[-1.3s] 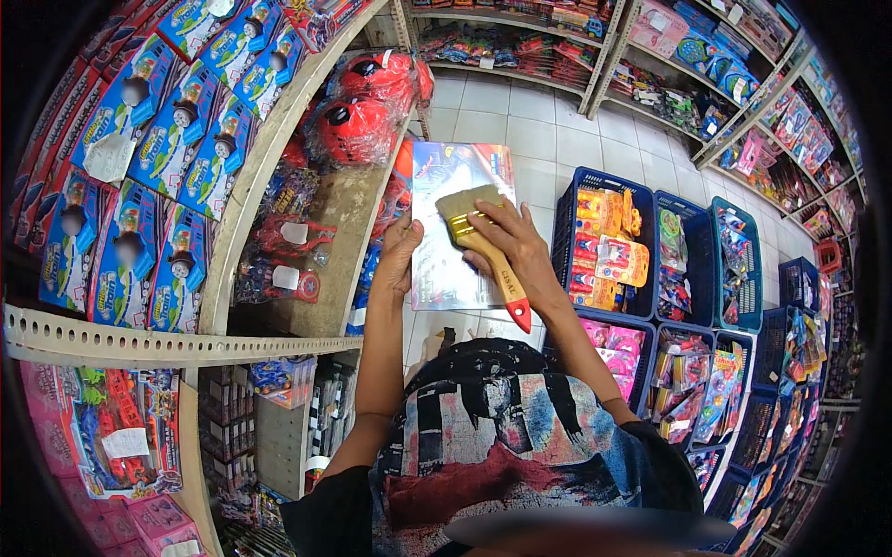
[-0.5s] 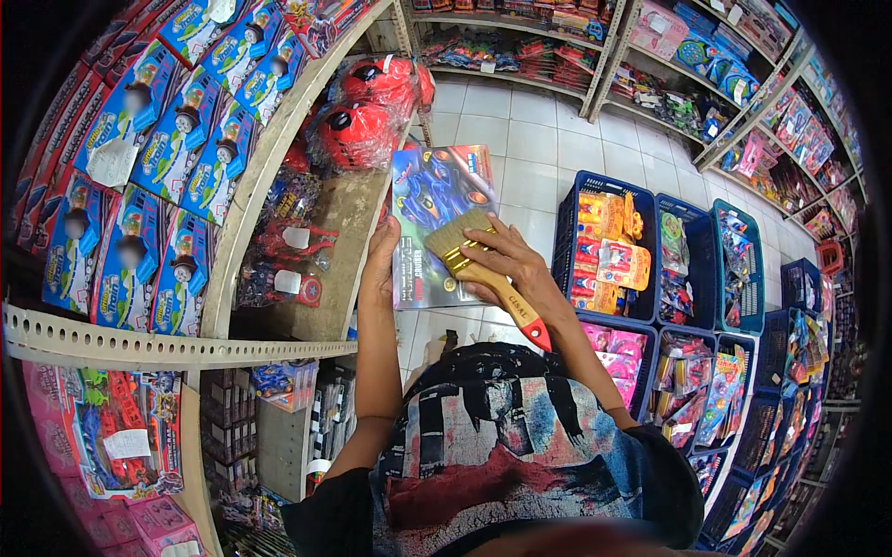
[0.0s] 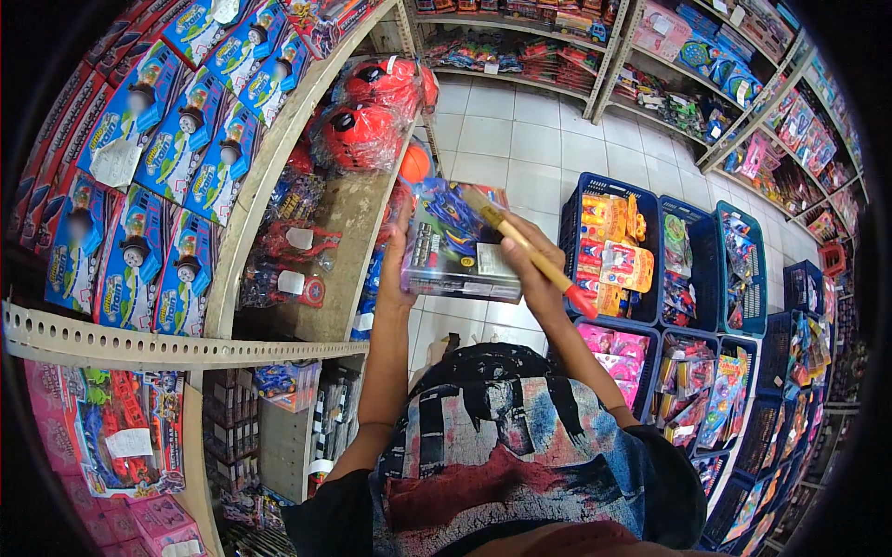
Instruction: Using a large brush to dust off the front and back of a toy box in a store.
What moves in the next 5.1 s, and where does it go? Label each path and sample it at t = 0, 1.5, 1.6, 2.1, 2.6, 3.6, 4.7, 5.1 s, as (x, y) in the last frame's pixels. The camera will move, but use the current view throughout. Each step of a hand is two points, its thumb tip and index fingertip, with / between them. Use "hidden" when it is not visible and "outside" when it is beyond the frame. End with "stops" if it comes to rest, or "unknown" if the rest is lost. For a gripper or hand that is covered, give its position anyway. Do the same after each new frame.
toy car box: (460, 242) (450, 264) (449, 266) (454, 245) (472, 281) (494, 281) (487, 266) (477, 261)
wide brush with red-tipped wooden handle: (524, 248) (517, 264) (510, 266) (495, 265) (488, 272) (486, 266) (486, 273) (478, 291)
left hand: (385, 224)/(416, 200) (446, 245)/(424, 227) (438, 237)/(423, 219) (389, 182)/(412, 180) (420, 201)/(444, 203) (450, 298)/(458, 237) (427, 269)/(446, 230) (419, 283)/(434, 232)
right hand: (502, 242)/(504, 217) (492, 253)/(491, 227) (485, 257)/(484, 231) (473, 268)/(464, 244) (474, 279)/(456, 256) (467, 273)/(455, 246) (468, 282)/(457, 259) (467, 303)/(448, 280)

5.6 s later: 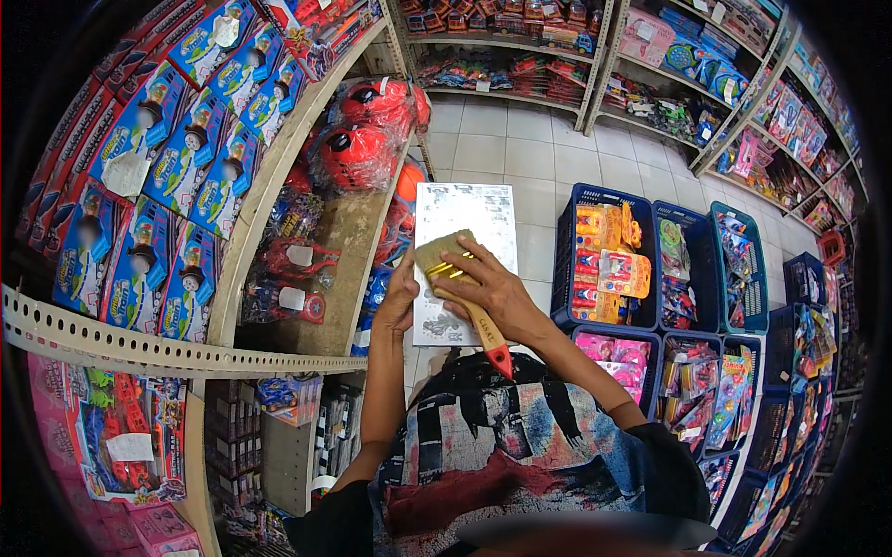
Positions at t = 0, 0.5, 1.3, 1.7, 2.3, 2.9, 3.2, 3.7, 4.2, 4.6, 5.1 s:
toy car box: (466, 265) (461, 259) (443, 240) (442, 243) (446, 254) (439, 249) (448, 257) (455, 263) (459, 264) stops
wide brush with red-tipped wooden handle: (466, 295) (462, 295) (461, 309) (475, 287) (471, 288) (477, 298) (480, 283) (475, 278) (472, 277) (475, 266) (472, 269)
left hand: (406, 285)/(424, 241) (408, 275)/(425, 238) (411, 255)/(413, 234) (419, 257)/(417, 235) (413, 259)/(421, 241) (404, 255)/(417, 241) (412, 262)/(420, 242) (422, 272)/(426, 246) (428, 275)/(428, 241) stops
right hand: (454, 304)/(435, 283) (450, 308)/(431, 287) (449, 327)/(432, 308) (461, 297)/(448, 276) (458, 295)/(445, 272) (462, 309)/(450, 286) (465, 292)/(452, 270) (459, 285)/(448, 259) (455, 285)/(443, 261) (457, 269)/(448, 244) (455, 274)/(447, 249)

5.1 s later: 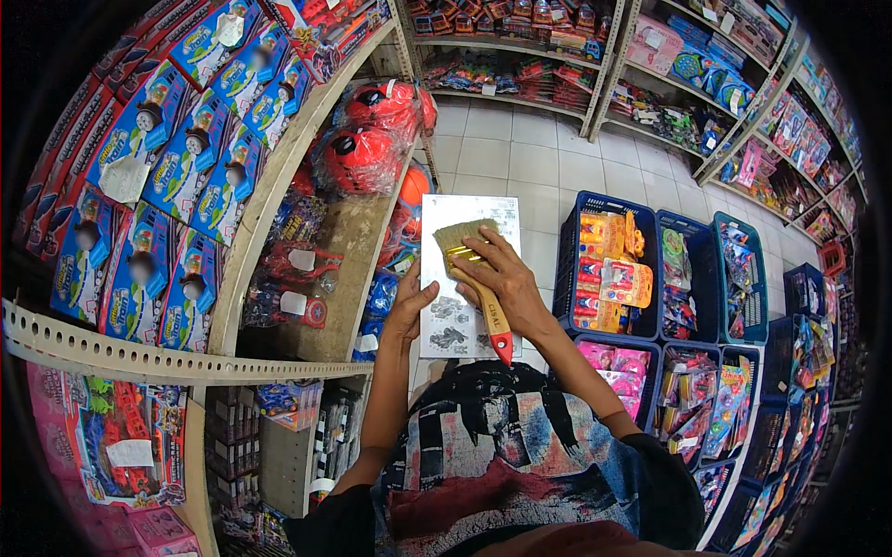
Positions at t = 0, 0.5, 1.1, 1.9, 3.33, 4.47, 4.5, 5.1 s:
toy car box: (471, 276) (467, 281) (469, 282) (453, 276) hidden (451, 266) (449, 264) (444, 261)
wide brush with red-tipped wooden handle: (479, 283) (476, 287) (477, 288) (457, 313) stops
left hand: (440, 285)/(439, 253) (437, 292)/(434, 260) (436, 289)/(437, 261) (413, 281)/(417, 254) unknown
right hand: (461, 287)/(454, 262) (459, 290)/(452, 264) (460, 291)/(452, 265) (444, 323)/(428, 300) (446, 322)/(431, 299) (449, 312)/(438, 289) (447, 317)/(435, 294) (446, 315)/(432, 293)

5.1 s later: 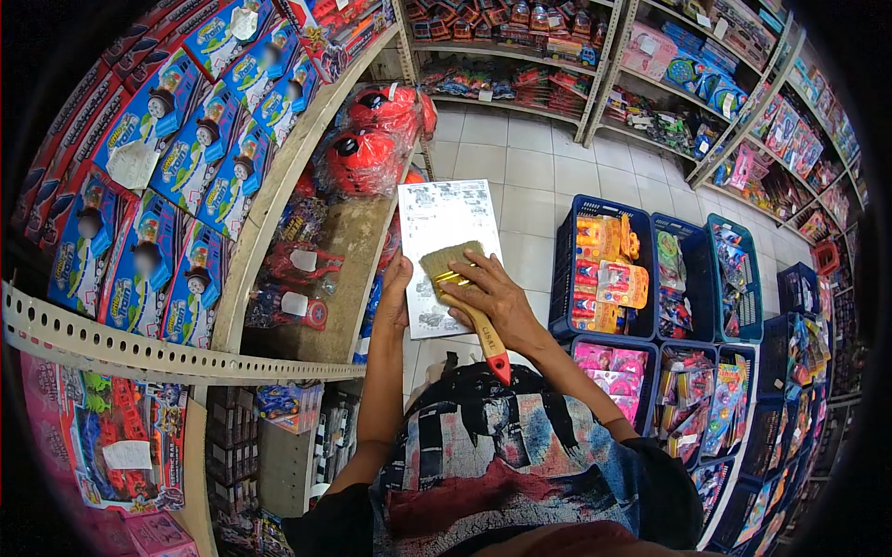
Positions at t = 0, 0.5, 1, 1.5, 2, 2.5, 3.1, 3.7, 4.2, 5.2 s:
toy car box: (452, 258) (458, 258) (463, 262) (461, 260) (468, 260) (475, 262) (469, 263) (479, 266) (481, 268) (473, 256)
wide brush with red-tipped wooden handle: (470, 304) (475, 297) (476, 293) (473, 291) (479, 285) (484, 285) (477, 296) (486, 292) (490, 289) (487, 269)
left hand: (405, 256)/(424, 241) (411, 256)/(425, 236) (418, 260)/(433, 241) (419, 258)/(431, 240) (426, 256)/(438, 239) (432, 256)/(444, 240) (427, 261)/(438, 244) (435, 263)/(445, 242) (438, 262)/(448, 245) (428, 250)/(442, 230)
right hand: (455, 310)/(442, 288) (459, 301)/(451, 277) (461, 297)/(453, 273) (459, 295)/(450, 274) (462, 288)/(456, 265) (467, 287)/(461, 263) (461, 301)/(454, 278) (468, 296)/(462, 273) (471, 292)/(466, 267) (469, 266)/(466, 240)

